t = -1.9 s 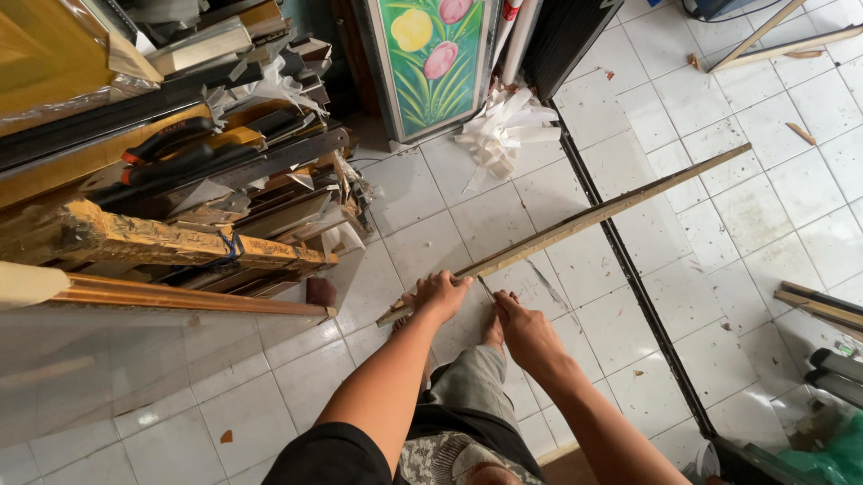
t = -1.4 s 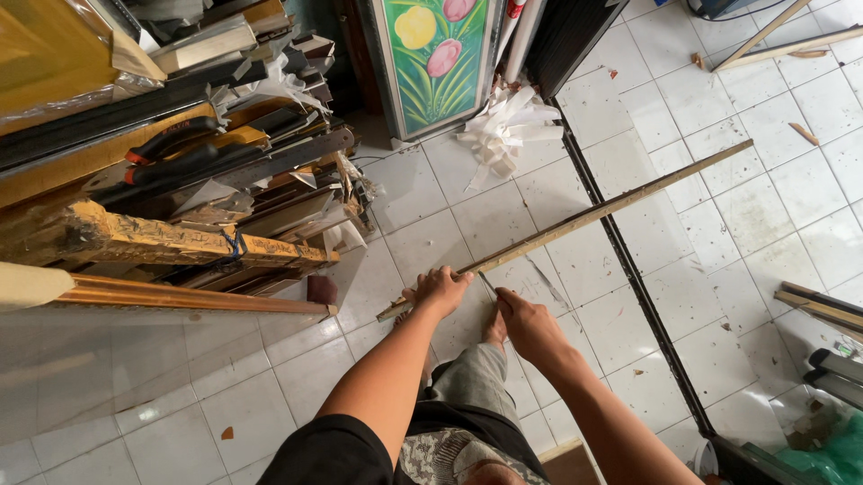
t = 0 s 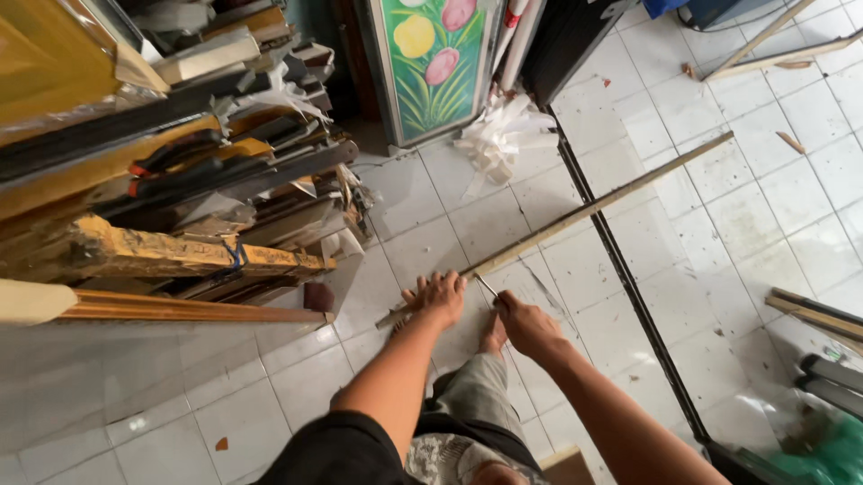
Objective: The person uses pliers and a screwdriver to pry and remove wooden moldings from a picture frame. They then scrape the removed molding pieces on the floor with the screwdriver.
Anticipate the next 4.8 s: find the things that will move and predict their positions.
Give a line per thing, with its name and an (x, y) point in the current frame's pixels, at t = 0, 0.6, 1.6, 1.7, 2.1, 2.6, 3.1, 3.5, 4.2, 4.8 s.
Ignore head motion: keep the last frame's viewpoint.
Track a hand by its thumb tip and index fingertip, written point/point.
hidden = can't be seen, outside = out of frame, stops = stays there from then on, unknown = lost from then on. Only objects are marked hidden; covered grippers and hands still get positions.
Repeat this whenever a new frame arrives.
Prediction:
long wooden frame molding: (561, 224) (557, 217) (569, 232) (572, 232) (581, 229) (584, 241) (587, 236) (583, 226) stops
red-handled screwdriver: (495, 296) (483, 291) (487, 297) (486, 299) (502, 305) (500, 307) (489, 325) (479, 319) stops
left hand: (459, 275)/(453, 285) (438, 284)/(444, 268) (407, 348)/(416, 305) (415, 365)/(417, 307) (421, 351)/(419, 306) (435, 357)/(423, 319) (444, 313)/(444, 303) (445, 297)/(439, 298) (452, 299)/(439, 301) (452, 302)/(440, 303)
right hand: (495, 300)/(494, 299) (481, 284)/(477, 314) (483, 292)/(479, 322) (485, 293)/(473, 322) (502, 295)/(488, 315) (499, 325)/(499, 314) (496, 345)/(489, 321) (480, 343)/(476, 313) stops

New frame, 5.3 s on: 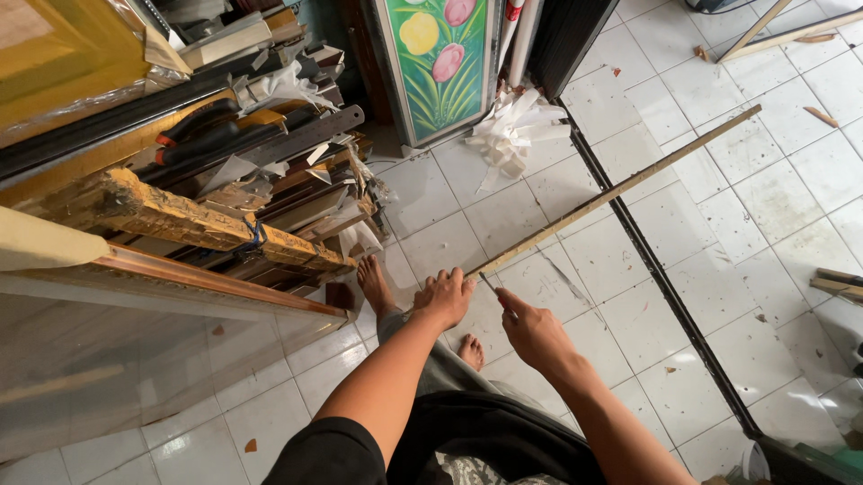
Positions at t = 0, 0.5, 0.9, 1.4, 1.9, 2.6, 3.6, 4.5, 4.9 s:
long wooden frame molding: (604, 198) (602, 196) (604, 196) (599, 191) (589, 179) (579, 173) (573, 175) (577, 183) (575, 186)
red-handled screwdriver: (496, 292) (497, 291) (495, 291) (496, 292) (485, 284) (487, 286) (502, 273) (476, 298) (476, 298)
left hand: (471, 281)/(459, 285) (470, 282)/(459, 284) (471, 284)/(461, 286) (457, 288)/(458, 284) (452, 288)/(454, 278) (455, 289)/(453, 279) (443, 284)/(436, 277) (442, 278)/(432, 287) (441, 279)/(435, 287)
right hand: (503, 313)/(495, 291) (503, 310)/(495, 294) (506, 319)/(495, 293) (498, 312)/(497, 290) (482, 299)/(485, 284) (485, 299)/(482, 296) (497, 270)/(494, 298) (481, 315)/(473, 297) (480, 311)/(474, 295)

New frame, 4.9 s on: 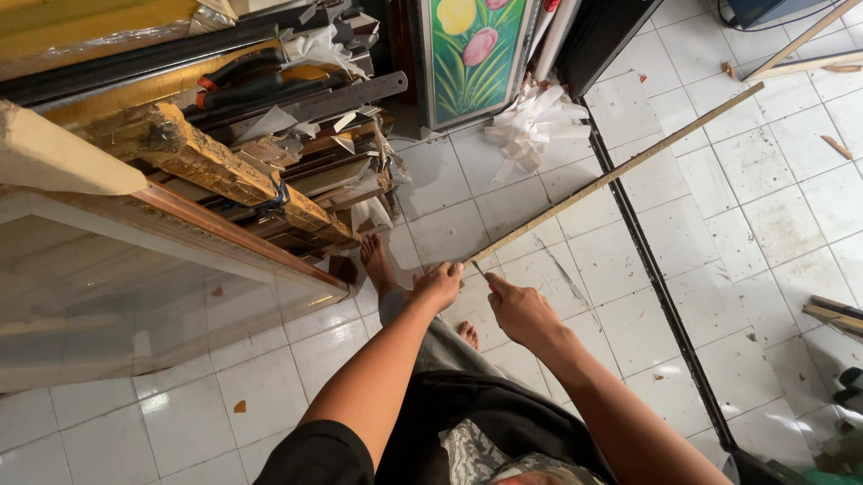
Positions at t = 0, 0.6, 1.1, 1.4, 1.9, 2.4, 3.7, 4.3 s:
long wooden frame molding: (603, 181) (590, 166) (599, 173) (597, 167) (599, 170) (600, 171) (603, 166) (591, 177)
red-handled screwdriver: (489, 282) (480, 270) (485, 275) (484, 274) (488, 276) (488, 278) (482, 275) (499, 297)
left hand: (459, 258)/(449, 268) (451, 254)/(447, 258) (456, 263)/(451, 266) (453, 260)/(449, 266) (457, 261)/(451, 266) (456, 260)/(451, 265) (458, 262)/(450, 273) (433, 292)/(428, 280)
right hand: (493, 295)/(487, 279) (478, 281)/(477, 269) (492, 300)/(485, 279) (490, 276)/(485, 274) (492, 294)/(491, 284) (489, 293)/(488, 284) (481, 268)/(482, 299) (500, 318)/(498, 300)

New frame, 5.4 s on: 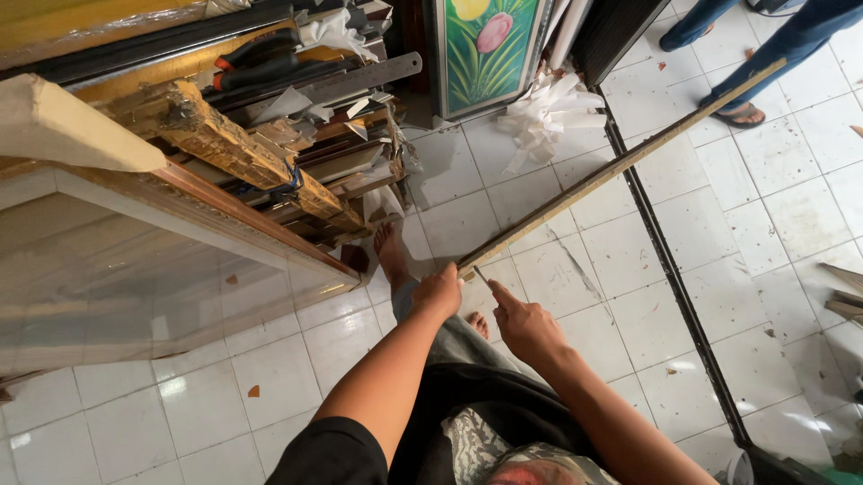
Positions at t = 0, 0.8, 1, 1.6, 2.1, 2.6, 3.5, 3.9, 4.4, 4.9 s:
long wooden frame molding: (614, 170) (612, 165) (613, 166) (611, 163) (613, 165) (613, 169) (614, 166) (605, 154) stops
red-handled screwdriver: (489, 284) (485, 280) (487, 279) (482, 276) (485, 282) (487, 286) (484, 282) (480, 275) (480, 270) (489, 277)
left hand: (459, 280)/(454, 278) (450, 280)/(452, 277) (449, 278)/(454, 278) (447, 278)/(450, 272) (447, 282)/(450, 273) (449, 283)/(452, 277) (448, 284)/(453, 275) (444, 275)/(448, 263) (440, 271)/(442, 265) (436, 275)/(442, 272)
right hand: (495, 309)/(489, 283) (487, 301)/(481, 282) (495, 300)/(487, 279) (488, 299)/(481, 280) (488, 312)/(485, 283) (496, 309)/(487, 286) (490, 313)/(482, 285) (479, 293)/(480, 272) (488, 285)/(484, 273) (488, 274)/(486, 309)

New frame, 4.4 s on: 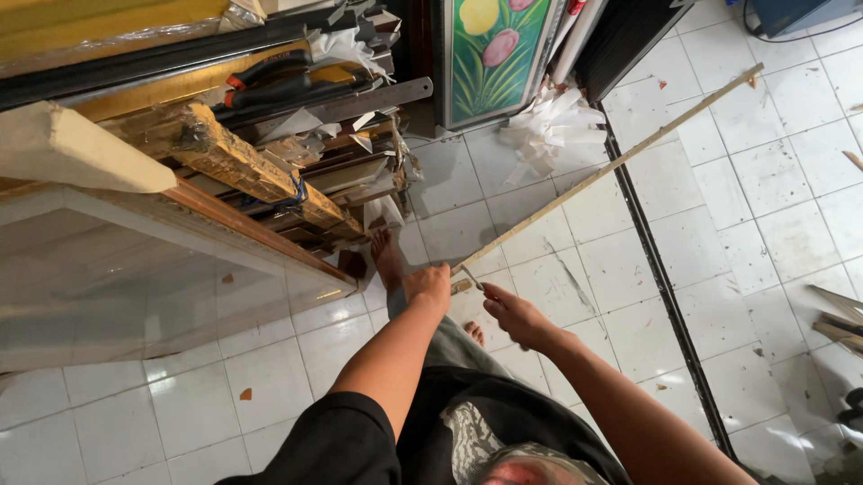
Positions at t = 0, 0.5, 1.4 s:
long wooden frame molding: (600, 172) (600, 177) (597, 190)
red-handled screwdriver: (480, 287) (489, 294) (470, 306)
right hand: (488, 303)/(484, 290) (488, 292)/(484, 326) (481, 328)/(469, 310)

